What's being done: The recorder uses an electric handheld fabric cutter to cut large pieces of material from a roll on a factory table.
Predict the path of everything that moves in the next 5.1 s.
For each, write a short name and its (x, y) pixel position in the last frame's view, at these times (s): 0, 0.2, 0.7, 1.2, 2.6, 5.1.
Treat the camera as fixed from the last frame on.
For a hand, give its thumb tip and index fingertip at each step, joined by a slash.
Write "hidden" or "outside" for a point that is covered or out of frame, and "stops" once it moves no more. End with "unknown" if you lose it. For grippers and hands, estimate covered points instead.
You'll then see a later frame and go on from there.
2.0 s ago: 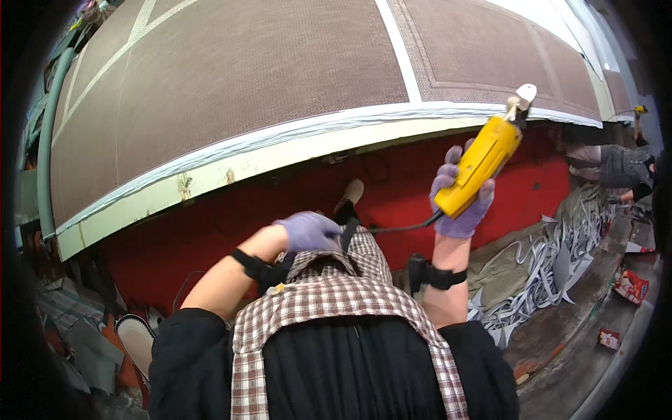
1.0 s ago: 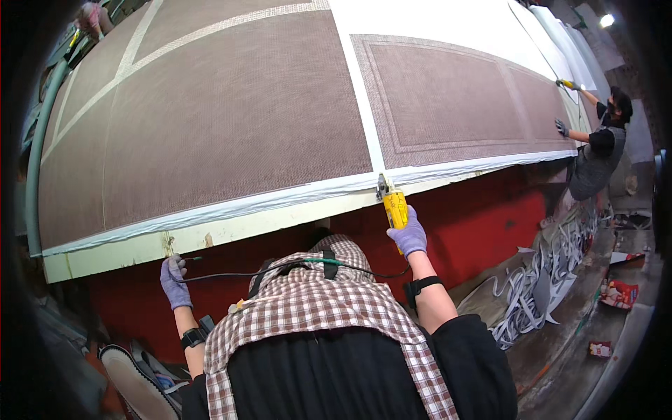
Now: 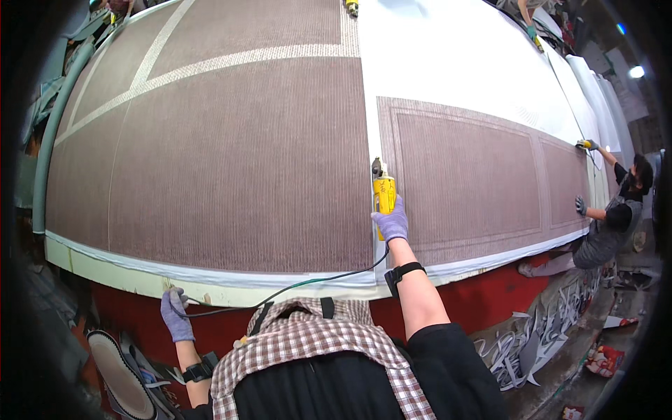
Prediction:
yellow electric fabric cutter: (384, 194) (383, 167) (379, 114) (376, 81) (382, 89) (333, 213)
black power cord with green tape: (300, 283) (301, 260) (317, 209) (350, 187) (353, 201) (237, 292)
left hand: (172, 290)/(177, 289) (171, 275)/(177, 277) (207, 228)/(211, 233) (267, 212)/(267, 212) (270, 205)/(267, 207) unknown
right hand: (373, 215)/(396, 195) (372, 187)/(395, 170) (370, 131)/(390, 118) (366, 94)/(387, 85) (376, 95)/(380, 93) (336, 255)/(329, 214)

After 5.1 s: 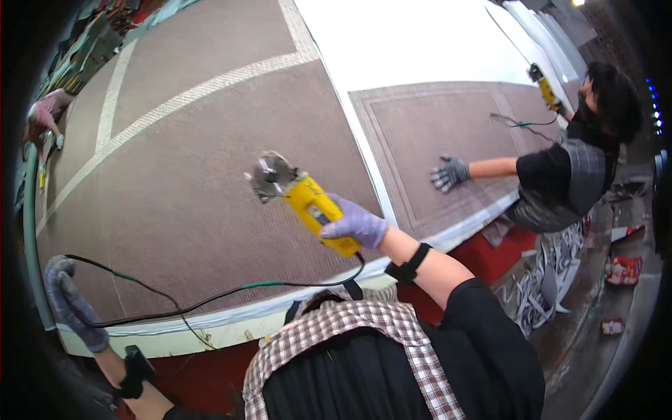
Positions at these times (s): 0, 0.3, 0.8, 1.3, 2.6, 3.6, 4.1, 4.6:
yellow electric fabric cutter: (310, 205) (420, 274) (421, 281) (415, 257) (374, 136) (351, 49) (344, 47) (321, 48)
black power cord with green tape: (257, 285) (344, 305) (359, 316) (358, 309) (346, 214) (376, 112) (377, 100) (360, 93)
left hand: (59, 274)/(61, 261) (193, 273)/(191, 269) (256, 278)/(249, 275) (239, 289)/(236, 288) (247, 243)/(242, 240) (263, 157)/(255, 145) stops
right hand: (320, 233)/(307, 206) (417, 295)/(423, 275) (418, 302)/(430, 285) (411, 277)/(421, 261) (371, 153)/(381, 142) (368, 57)/(362, 42) (364, 49)/(352, 38) (342, 47)/(328, 38)

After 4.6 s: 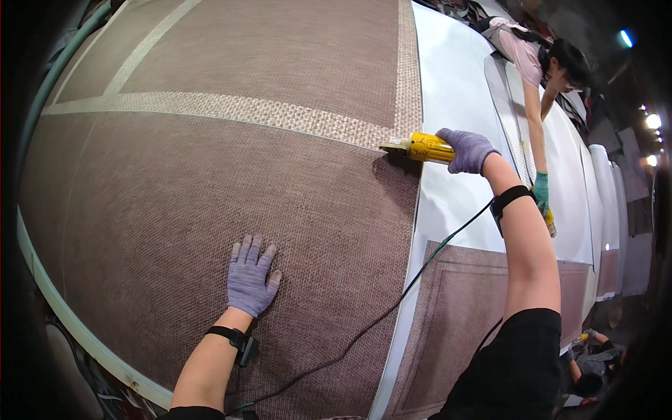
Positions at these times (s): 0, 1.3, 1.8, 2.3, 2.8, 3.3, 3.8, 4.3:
yellow electric fabric cutter: (426, 147) (273, 105) (210, 101) (181, 99) (177, 101) (161, 98) (137, 100) (123, 101)
black power cord with green tape: (439, 248) (367, 223) (303, 344) (230, 207) (214, 192) (199, 179) (164, 292) (118, 263)
left hand: (276, 274)/(270, 247) (143, 257)/(131, 240) (150, 257)/(136, 238) (157, 263)/(151, 242) (95, 220)/(88, 208) (92, 220)/(83, 208) (93, 219)/(85, 208) (95, 223)/(96, 210)
right hand: (455, 166)/(442, 138) (294, 123)/(287, 97) (226, 114)/(223, 90) (193, 109)/(192, 87) (186, 112)/(187, 91) (169, 107)/(169, 88) (144, 108)/(145, 91) (126, 108)/(129, 91)

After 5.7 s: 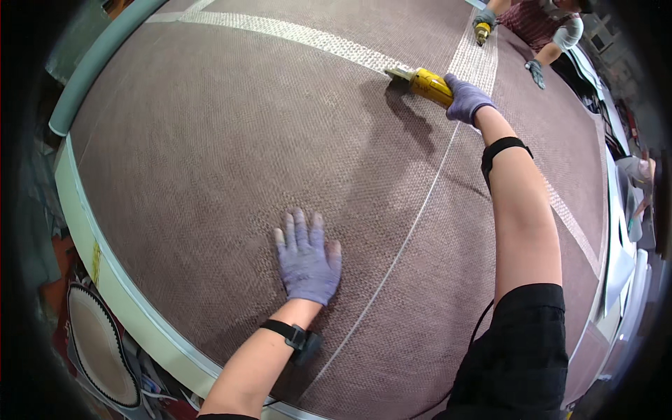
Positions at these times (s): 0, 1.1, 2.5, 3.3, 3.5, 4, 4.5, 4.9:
yellow electric fabric cutter: (429, 86) (343, 37) (263, 15) (236, 11) (231, 12) (207, 11) (201, 10) (189, 11)
black power cord with green tape: (481, 320) (411, 170) (295, 100) (258, 85) (246, 80) (211, 73) (205, 69) (192, 65)
left hand: (333, 244)/(313, 214) (250, 147)/(252, 131) (167, 113)/(169, 102) (167, 108)/(170, 98) (168, 108)/(172, 99) (148, 106)/(156, 94) (138, 92)/(139, 81) (138, 90)/(140, 80)
right hand: (454, 113)/(446, 85) (362, 57)/(358, 32) (274, 26)/(274, 7) (245, 19)/(243, 4) (240, 19)/(239, 4) (213, 16)/(214, 3) (206, 17)/(207, 2) (195, 17)/(194, 5)

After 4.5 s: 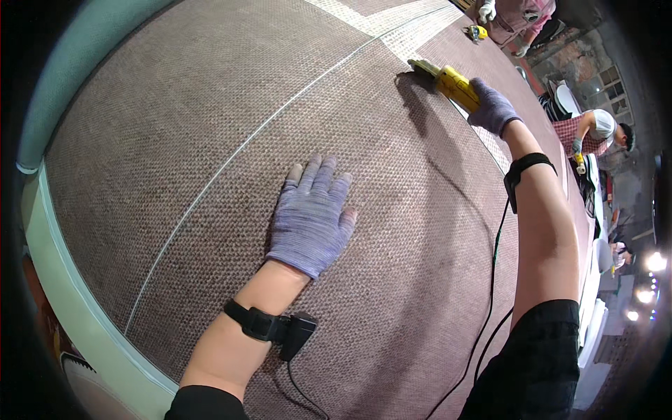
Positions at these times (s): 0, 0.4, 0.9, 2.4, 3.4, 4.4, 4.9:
yellow electric fabric cutter: (454, 86) (427, 64) (402, 53) outside outside (161, 379) (167, 370)
black power cord with green tape: (497, 247) (483, 229) (436, 132) outside outside hidden hidden
left hand: (350, 208)/(343, 174) (356, 208)/(348, 174) (357, 206)/(348, 175) (257, 412)/(260, 394) (93, 382)/(92, 372) (50, 247)/(54, 236) unknown
right hand: (473, 120)/(470, 87) (446, 93)/(444, 64) (399, 81)/(415, 62) outside outside (143, 381)/(169, 390) (147, 375)/(173, 385)

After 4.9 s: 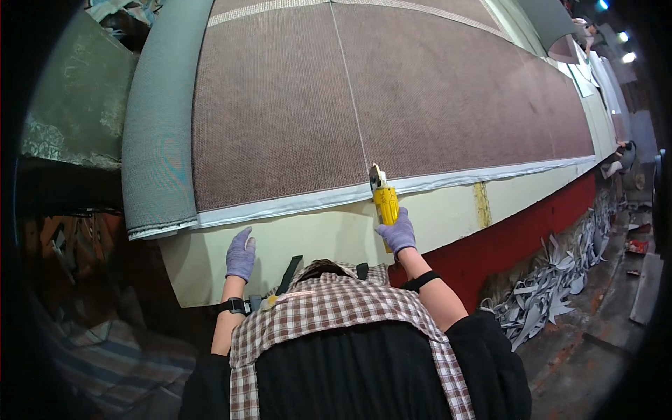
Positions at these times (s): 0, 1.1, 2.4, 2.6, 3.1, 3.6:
yellow electric fabric cutter: (385, 204) (363, 64) (396, 209) (442, 234) (536, 315) (563, 285)
black power cord with green tape: hidden (389, 173) hidden hidden (434, 276) (529, 244)
right hand: (379, 226)/(395, 215) (353, 81)/(369, 73) (388, 227)/(395, 213) (431, 254)/(435, 236) (529, 322)/(532, 310) (560, 289)/(558, 284)

